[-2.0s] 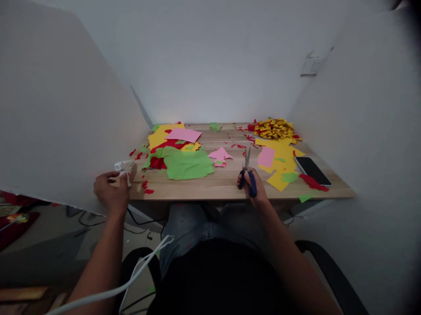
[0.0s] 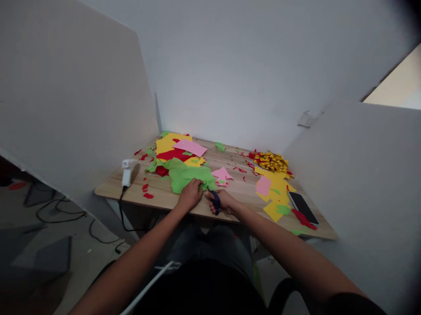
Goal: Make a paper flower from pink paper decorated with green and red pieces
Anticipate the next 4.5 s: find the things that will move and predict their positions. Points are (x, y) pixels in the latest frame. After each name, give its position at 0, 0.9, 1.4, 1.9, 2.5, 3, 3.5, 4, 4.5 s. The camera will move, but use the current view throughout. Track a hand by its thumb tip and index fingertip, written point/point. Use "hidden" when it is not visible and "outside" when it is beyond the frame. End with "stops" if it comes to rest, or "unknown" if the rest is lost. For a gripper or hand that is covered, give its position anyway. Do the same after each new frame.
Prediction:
dark-handled scissors: (214, 198) (230, 200) (222, 195) (221, 191) (216, 190) (216, 192) (225, 184) (229, 198) (225, 212)
large green tissue sheet: (188, 175) (182, 177) (185, 176) (180, 173) (179, 173) (178, 172) (180, 164) (187, 166) (187, 166)
small green paper cutout: hidden hidden hidden hidden hidden hidden hidden (200, 179) (209, 182)
left hand: (201, 189)/(203, 185) (208, 194)/(205, 188) (201, 193)/(204, 193) (198, 192)/(201, 193) (197, 195)/(201, 195) (197, 195)/(201, 196) (200, 184)/(205, 184) (201, 185)/(202, 184) (211, 190)/(204, 180)
right hand: (205, 190)/(209, 199) (226, 194)/(226, 203) (217, 193)/(219, 199) (213, 191)/(219, 196) (208, 192)/(211, 196) (209, 197)/(215, 198) (218, 188)/(224, 188) (227, 198)/(224, 197) (218, 212)/(218, 208)

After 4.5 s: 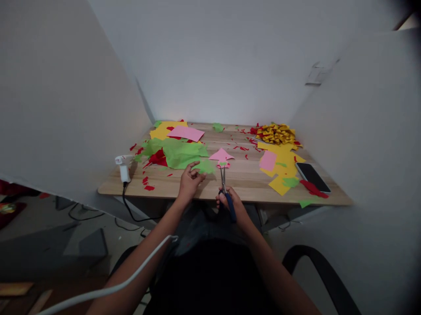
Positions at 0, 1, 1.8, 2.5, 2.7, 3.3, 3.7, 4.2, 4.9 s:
dark-handled scissors: (225, 193) (221, 194) (226, 195) (221, 199) (223, 198) (221, 202) (221, 205) (221, 203) (222, 209)
small green paper cutout: (205, 166) (210, 172) (208, 173) (210, 176) stops
left hand: (207, 174)/(201, 164) (219, 178)/(208, 180) (213, 178)/(202, 180) (219, 182)/(207, 178) (218, 182)/(205, 178) (212, 174)/(206, 178) (216, 175)/(204, 171) stops
right hand: (216, 196)/(219, 191) (212, 204)/(217, 193) (216, 201)/(221, 193) (212, 205)/(216, 194) (214, 203)/(218, 194) (211, 209)/(215, 198) (212, 213)/(215, 198) stops

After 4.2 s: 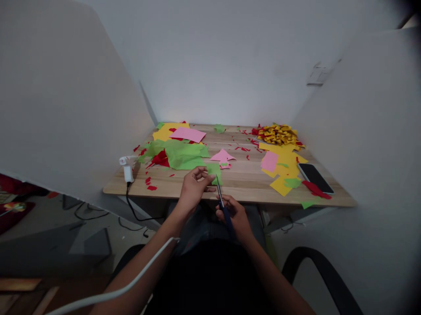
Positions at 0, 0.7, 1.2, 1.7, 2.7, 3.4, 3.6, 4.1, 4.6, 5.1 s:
left hand: (219, 176)/(207, 172) (216, 175)/(205, 170) (216, 176)/(204, 170) (219, 183)/(210, 173) (218, 178)/(212, 175) (224, 180)/(217, 185) (223, 180)/(216, 185) (222, 178)/(214, 181) stops
right hand: (213, 214)/(216, 199) (215, 212)/(216, 199) (215, 214)/(217, 201) (217, 210)/(217, 199) (215, 207)/(218, 198) (216, 203)/(218, 195) stops

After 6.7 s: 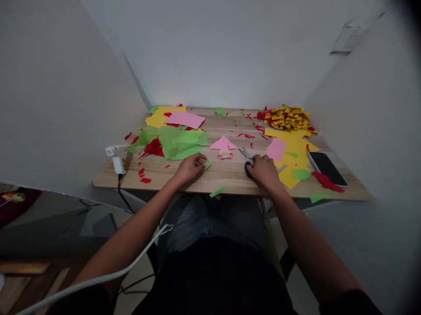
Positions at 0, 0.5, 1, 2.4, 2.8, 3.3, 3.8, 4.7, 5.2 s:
white hot glue gun: (116, 157) (116, 157) (116, 157) (214, 150) (234, 146) (250, 137) (237, 144) (234, 142) (236, 141)
small green paper cutout: (207, 165) (214, 158) stops
narrow green paper strip: (218, 191) (218, 184) (218, 161) (223, 168) stops
left hand: (204, 166)/(206, 162) (203, 151)/(202, 151) (104, 168)/(88, 172) (204, 156)/(202, 155) (200, 135)/(198, 140) (218, 127)/(214, 131) (221, 148)/(223, 147) stops
right hand: (250, 164)/(255, 160) (221, 187)/(222, 186) (226, 165)/(225, 164) (204, 149)/(199, 154) (229, 146)/(223, 151) (248, 141)/(246, 150) (235, 153)/(245, 163) (233, 150)/(245, 160) (236, 150)/(247, 159)

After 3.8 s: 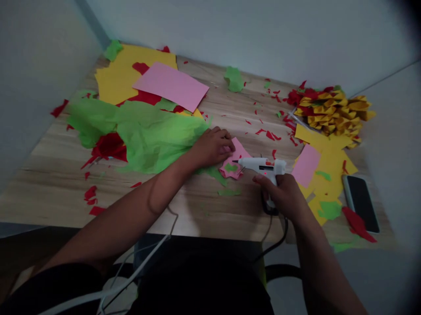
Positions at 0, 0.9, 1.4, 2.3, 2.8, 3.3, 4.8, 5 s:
white hot glue gun: (264, 168) (263, 166) (267, 166) (287, 165) (287, 166) (286, 166) stops
small green paper cutout: (216, 175) (216, 175) (216, 175) (216, 176) (203, 156) (218, 158) (211, 155) (209, 155)
left hand: (230, 154)/(233, 151) (230, 154)/(232, 152) (230, 154)/(232, 152) (215, 165)/(210, 164) (214, 158)/(210, 156) (235, 145)/(232, 147) (215, 171)/(218, 164) (214, 165)/(213, 165)
right hand: (254, 176)/(266, 195) (253, 173)/(268, 192) (258, 174)/(273, 192) (279, 168)/(267, 174) stops

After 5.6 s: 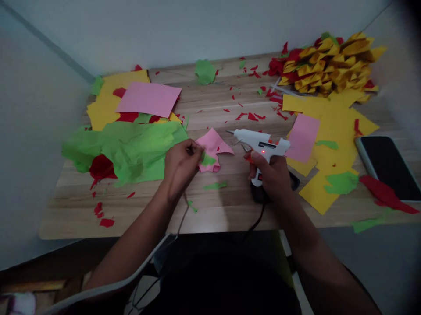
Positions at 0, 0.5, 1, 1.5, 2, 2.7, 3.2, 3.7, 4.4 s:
white hot glue gun: (261, 146) (261, 145) (261, 146) (262, 145) (261, 145) (245, 131) (224, 132) (240, 112) (224, 136)
small green paper cutout: (207, 157) (219, 149) (210, 159) (215, 158) (215, 158) (212, 157) stops
left hand: (203, 147)/(201, 153) (212, 145)/(208, 145) (203, 153)/(201, 154) (211, 168)/(214, 160) (209, 168)/(214, 159) (203, 143)/(207, 139) (192, 141)/(193, 139) (198, 146)/(208, 136) (193, 141)/(197, 140)
right hand: (250, 152)/(246, 159) (250, 152)/(245, 159) (250, 152)/(246, 161) (250, 151)/(248, 162) (250, 152)/(245, 160) (233, 139)/(238, 154) (217, 142)/(224, 148) (232, 116)/(231, 129) (217, 146)/(228, 152)

